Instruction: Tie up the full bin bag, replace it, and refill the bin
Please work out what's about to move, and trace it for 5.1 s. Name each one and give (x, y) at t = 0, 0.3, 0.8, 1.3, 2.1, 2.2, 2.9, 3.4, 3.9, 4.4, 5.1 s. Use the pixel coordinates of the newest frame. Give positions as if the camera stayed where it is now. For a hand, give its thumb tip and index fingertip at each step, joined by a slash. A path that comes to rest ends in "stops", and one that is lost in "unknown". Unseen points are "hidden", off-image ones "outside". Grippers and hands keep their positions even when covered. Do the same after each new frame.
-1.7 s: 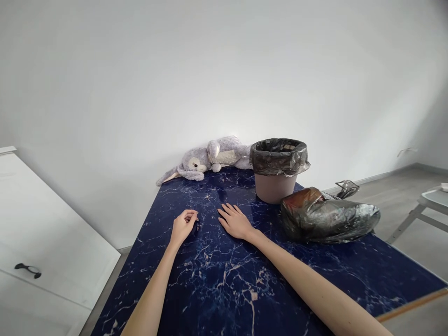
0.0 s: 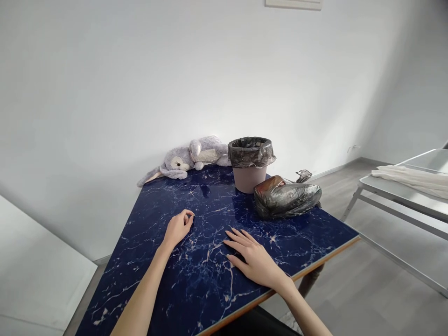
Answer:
black plastic bin bag: (286, 198) (286, 198) (286, 198) (285, 198) (280, 196) (274, 197) (237, 204) (234, 202) (231, 203) (235, 206) (231, 209)
left hand: (194, 217)/(192, 216) (195, 218)/(193, 216) (195, 219)/(193, 216) (196, 218)/(193, 216) (196, 217)/(193, 216) (196, 217)/(193, 216) (197, 214)/(195, 215) (234, 229)/(241, 219) (221, 218)/(224, 216) (231, 226)/(237, 223) (204, 208)/(205, 207)
right hand: (228, 256)/(221, 241) (229, 256)/(222, 243) (316, 219)/(313, 213) (304, 208)/(311, 200) (296, 209)/(312, 199) unknown

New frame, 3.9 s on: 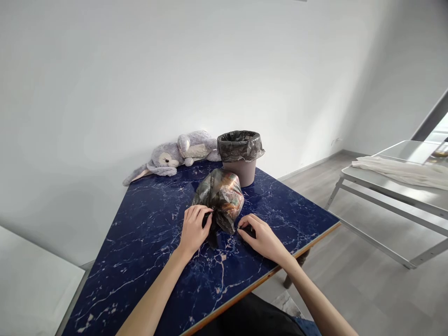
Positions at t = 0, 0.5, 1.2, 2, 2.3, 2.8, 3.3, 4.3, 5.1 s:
black plastic bin bag: (220, 199) (224, 202) (220, 205) (217, 205) (217, 205) (216, 213) (215, 208) (222, 218) (218, 214)
left hand: (211, 215)/(213, 213) (220, 222)/(226, 218) (193, 206)/(194, 205) (191, 211)/(190, 199) (206, 216)/(210, 212) (186, 209)/(188, 202) (228, 234)/(234, 234) (239, 237)/(237, 229) (230, 230)/(226, 211)
right hand: (240, 230)/(239, 229) (236, 235)/(234, 221) (236, 234)/(237, 235) (250, 219)/(252, 209) (238, 234)/(234, 227) (241, 229)/(241, 244) (247, 225)/(249, 225) (234, 266)/(238, 275) (232, 253)/(230, 248)

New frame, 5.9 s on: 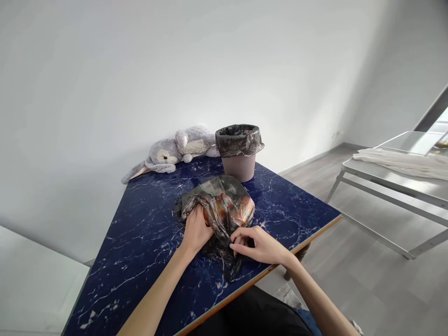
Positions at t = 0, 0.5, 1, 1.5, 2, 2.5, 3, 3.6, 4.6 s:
black plastic bin bag: (218, 211) (212, 214) (208, 216) (206, 216) (209, 215) (213, 210) (207, 219) (209, 219) (206, 230)
orange soda can: hidden (166, 216) (126, 207) (121, 219) stops
left hand: (215, 218)/(209, 204) (166, 205)/(171, 209) (119, 205)/(122, 205) (133, 208)/(108, 215) (152, 207)/(140, 205) (234, 253)/(243, 256) (242, 233)/(243, 216) unknown
right hand: (231, 246)/(230, 246) (233, 240)/(230, 243) (232, 239)/(231, 245) (233, 239)/(232, 245) (233, 245)/(234, 229) (249, 218)/(251, 222) (236, 272)/(241, 269) (232, 239)/(237, 246) (234, 232)/(241, 242)

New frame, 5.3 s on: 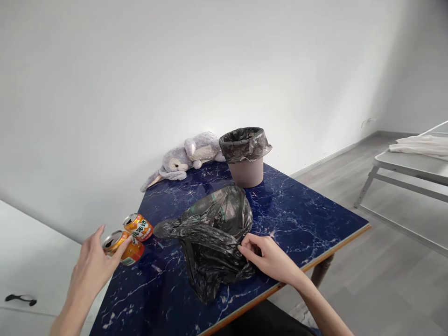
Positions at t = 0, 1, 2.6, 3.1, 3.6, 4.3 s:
black plastic bin bag: (212, 238) (220, 229) (210, 218) (214, 236) (219, 250) (220, 252)
clear plastic bottle with teal cap: hidden hidden hidden hidden (94, 290) (98, 281)
left hand: (131, 235)/(105, 224) (205, 240)/(206, 226) unknown
right hand: (239, 246)/(247, 258) (240, 254)/(248, 262) (219, 156)/(218, 164) (235, 243)/(236, 245) (236, 258)/(246, 271) (239, 259)/(249, 268)

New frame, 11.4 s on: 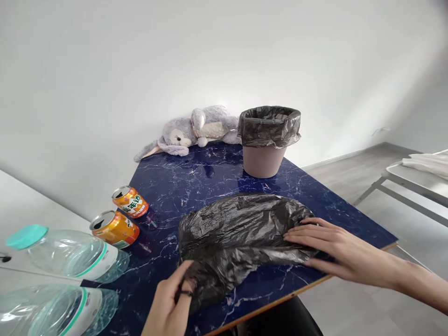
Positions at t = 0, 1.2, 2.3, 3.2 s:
black plastic bin bag: (242, 243) (236, 248) (236, 230) (226, 225)
left hand: (186, 276)/(196, 260) (269, 276)/(282, 248) (234, 229)/(230, 207) (197, 214)/(192, 197)
right hand: (307, 262)/(284, 242) (276, 204)/(281, 213) (246, 233)/(240, 209) (257, 215)/(248, 197)

